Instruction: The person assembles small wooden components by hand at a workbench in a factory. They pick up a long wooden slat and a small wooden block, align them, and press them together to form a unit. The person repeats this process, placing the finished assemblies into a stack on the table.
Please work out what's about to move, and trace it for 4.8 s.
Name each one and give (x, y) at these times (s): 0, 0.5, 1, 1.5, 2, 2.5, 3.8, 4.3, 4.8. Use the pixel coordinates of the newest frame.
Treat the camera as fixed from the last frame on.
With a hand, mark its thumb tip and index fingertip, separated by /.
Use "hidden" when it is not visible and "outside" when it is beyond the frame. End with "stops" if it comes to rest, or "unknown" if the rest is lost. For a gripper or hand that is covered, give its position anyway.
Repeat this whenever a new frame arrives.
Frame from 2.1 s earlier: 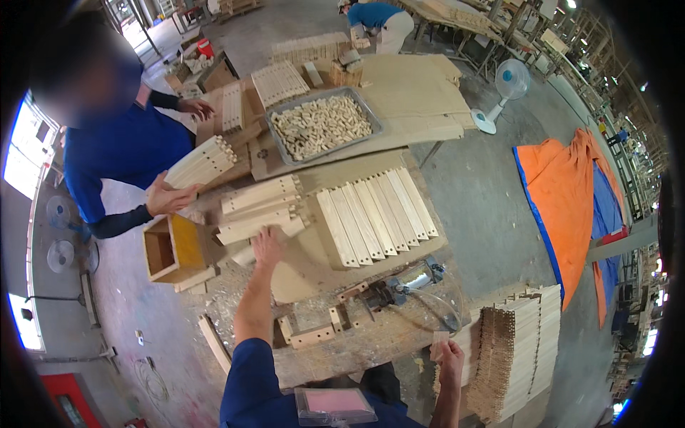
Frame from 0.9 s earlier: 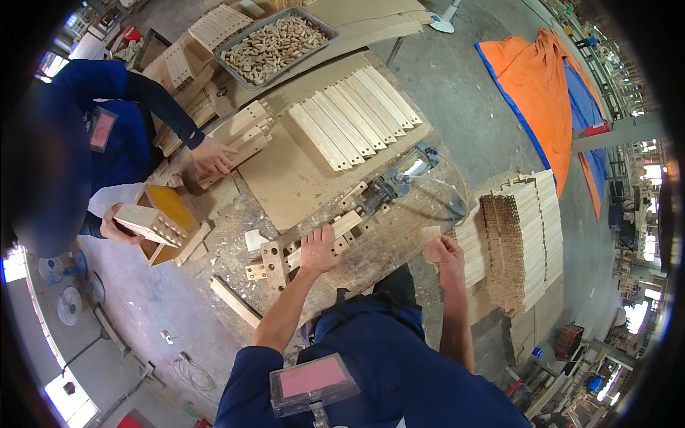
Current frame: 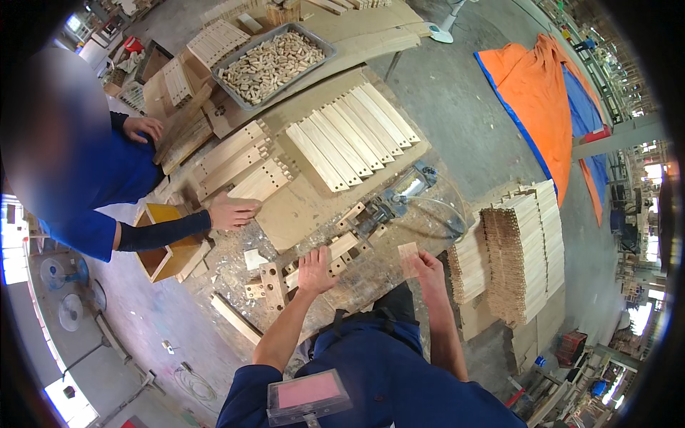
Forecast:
small wooden block: (409, 259) (416, 273) (402, 250) (419, 223) (460, 197) (385, 202) hidden (400, 241) (413, 260)
drilled wooden slat: (323, 259) (321, 259) (346, 259) (366, 224) (315, 162) (320, 159) stops
stack of drilled wooden slats: (242, 167) (242, 167) (242, 167) (242, 167) (242, 167) (241, 166) (262, 205) stops
left hand: (338, 275)/(324, 245) (340, 274)/(324, 244) (363, 272)/(355, 247) (375, 234)/(359, 215) (314, 145)/(295, 155) (219, 181)/(211, 180) (243, 180)/(240, 175) (277, 206)/(266, 179) (279, 226)/(276, 214)
right hand: (413, 256)/(409, 253) (421, 269)/(415, 265) (409, 246)/(403, 244) (424, 219)/(417, 216) (463, 194)/(459, 194) (382, 210)/(379, 203) (301, 211)/(301, 206) (395, 239)/(391, 237) (407, 258)/(403, 256)

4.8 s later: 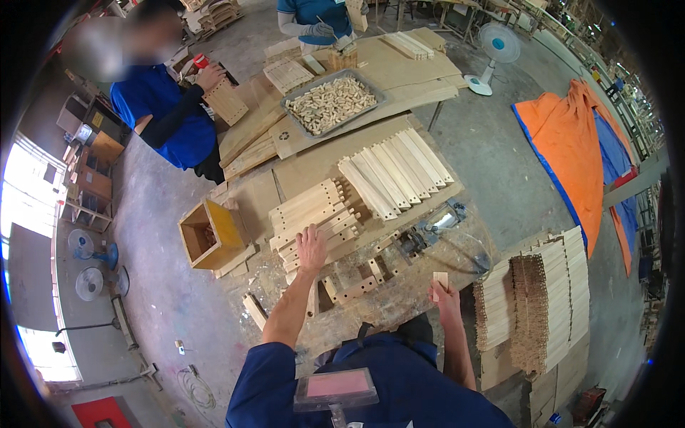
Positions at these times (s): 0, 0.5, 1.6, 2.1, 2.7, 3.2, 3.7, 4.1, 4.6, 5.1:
small wooden block: (440, 285) (443, 291) (430, 275) (426, 275) (431, 266) (460, 221) (429, 203) (385, 198) (454, 194) (439, 266)
drilled wooden slat: (318, 238) (359, 273) (359, 278) (359, 277) (380, 273) (407, 209) (362, 197) (363, 190) stops
left hand: (324, 241)/(322, 230) (359, 276)/(359, 269) (374, 271)/(361, 273) (374, 268)/(361, 270) (400, 267)/(382, 271) (413, 199)/(395, 191) (362, 184)/(342, 184) (359, 175)/(346, 172) (324, 225)/(318, 211) (324, 226)/(322, 217)
right hand: (435, 282)/(431, 281) (439, 290)/(435, 288) (426, 274)/(424, 275) (428, 271)/(423, 269) (434, 263)/(427, 260) (462, 217)/(457, 217) (430, 198)/(424, 199) (382, 195)/(379, 197) (455, 190)/(450, 191) (443, 263)/(437, 265)

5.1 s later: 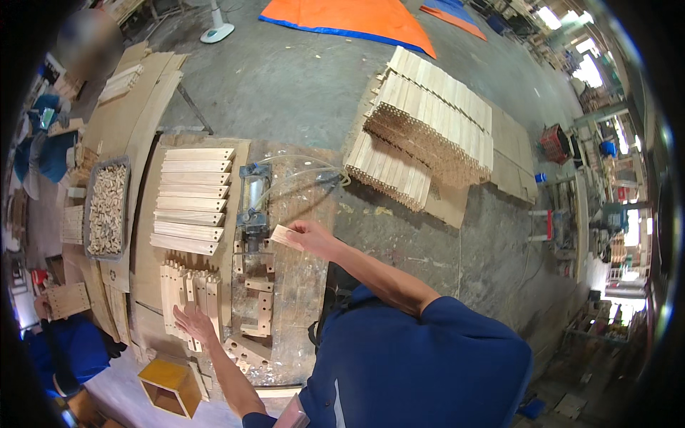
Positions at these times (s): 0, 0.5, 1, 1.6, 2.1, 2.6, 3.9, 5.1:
small wooden block: (286, 236) (298, 262) (297, 263) (274, 261) (271, 262) (271, 266) (278, 264) (258, 227)
drilled wooden slat: (193, 310) (239, 300) (253, 306) (253, 305) (252, 306) (250, 305) (254, 300) (247, 280)
left hand: (192, 305)/(183, 301) (236, 292)/(235, 291) (257, 291)/(238, 290) (277, 296)/(243, 289) (278, 298)/(242, 292) (277, 297)/(242, 292) (277, 292)/(247, 284) (262, 267)/(238, 261)
right hand: (285, 233)/(284, 237) (298, 258)/(295, 259) (295, 258)/(291, 258) (274, 258)/(276, 262) (269, 260)/(273, 265) (270, 263)/(272, 268) (279, 260)/(274, 261) (256, 222)/(256, 226)

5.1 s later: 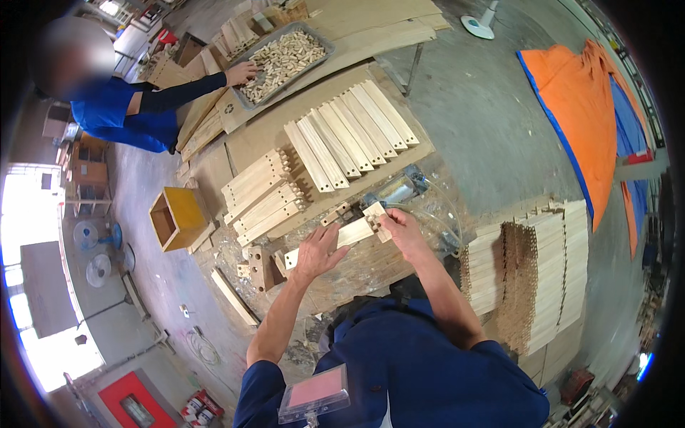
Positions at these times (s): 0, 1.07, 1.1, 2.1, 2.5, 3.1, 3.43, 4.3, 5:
small wooden block: (378, 220) (367, 220) (367, 224) (334, 247) (361, 247) (368, 268) (373, 271) (363, 252) (374, 257)
drilled wooden slat: (329, 244) (268, 271) (250, 285) (230, 294) stops
drilled wooden slat: hidden hidden hidden (237, 229) (255, 209) (300, 249) (304, 248) (304, 248) (299, 252)
left hand: (348, 248)/(337, 224) (275, 279)/(257, 279) (265, 284)/(249, 286) (262, 227)/(249, 215) (271, 205)/(271, 196) (310, 244)/(310, 240) (312, 248)/(306, 242) (317, 271)/(308, 238) (321, 263)/(312, 237)
right hand: (381, 216)/(377, 218) (367, 215)/(362, 213) (365, 217)/(361, 216) (335, 240)/(334, 239) (363, 243)/(360, 240) (372, 265)/(368, 261) (377, 267)/(372, 265) (371, 252)/(369, 249) (375, 255)/(375, 247)

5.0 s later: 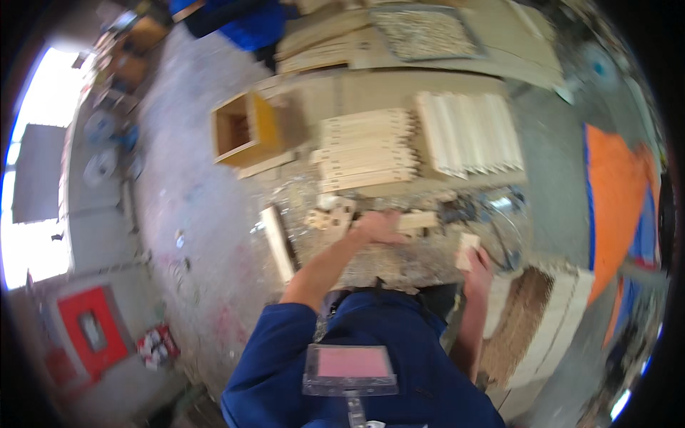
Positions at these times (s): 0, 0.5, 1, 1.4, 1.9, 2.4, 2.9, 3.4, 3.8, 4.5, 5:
small wooden block: (467, 251) (466, 242) (478, 228) (520, 216) (529, 222) (460, 157) (509, 197) (500, 259) (488, 269) (474, 253) (471, 258)
drilled wooden slat: (398, 224) (421, 238) (442, 234) (479, 159) (463, 131) (444, 131) stops
drilled wooden slat: hidden hidden hidden hidden hidden hidden (365, 184) (406, 186) (397, 219) (390, 224) (392, 223)
left hand: (406, 242)/(398, 212) (421, 244)/(420, 227) (435, 250)/(435, 222) (486, 160)/(469, 135) (459, 126)/(443, 112) (430, 126)/(413, 124) (375, 186)/(366, 177) (407, 192)/(417, 183) (403, 220)/(404, 210) (399, 246)/(404, 210) (401, 244)/(406, 209)
right hand: (471, 250)/(469, 243) (472, 240)/(466, 239) (483, 227)/(477, 227) (524, 212)/(518, 210) (533, 221)/(527, 220) (461, 155)/(460, 156) (510, 192)/(508, 198) (506, 255)/(502, 254) (493, 267)/(491, 263) (478, 253)/(474, 250) (476, 257)/(472, 256)

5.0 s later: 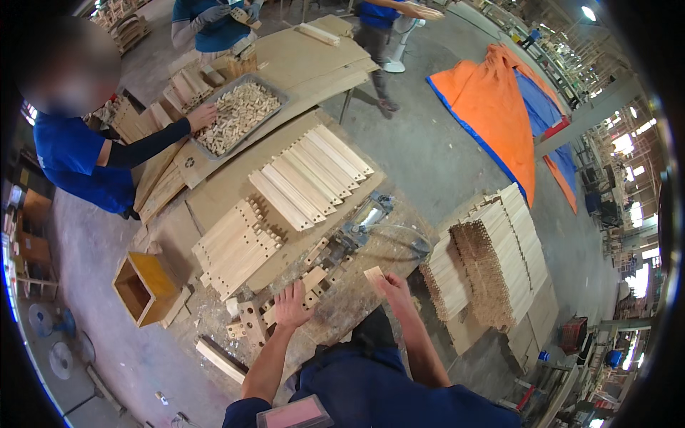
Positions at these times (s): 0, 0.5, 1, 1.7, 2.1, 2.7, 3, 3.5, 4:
small wooden block: (377, 280) (378, 283) (373, 270) (377, 235) (380, 219) (419, 209) (410, 211) (400, 244) (395, 277)
drilled wooden slat: (296, 294) (296, 296) (315, 293) (337, 261) (349, 240) (309, 178) stops
drilled wooden slat: hidden hidden hidden hidden hidden hidden (254, 263) (252, 274) (295, 293)
left hand: (314, 306)/(299, 277) (314, 308)/(300, 279) (328, 299)/(322, 274) (350, 269)/(342, 243) (356, 252)/(342, 231) (307, 168)/(294, 168) (270, 251)/(256, 249) (261, 276)/(260, 262) (306, 286)/(300, 277)
right hand: (380, 277)/(377, 278) (381, 279)/(377, 279) (375, 263)/(370, 265) (378, 229)/(374, 234) (381, 214)/(376, 217) (422, 205)/(418, 209) (412, 205)/(408, 208) (401, 237)/(395, 238) (399, 272)/(393, 269)

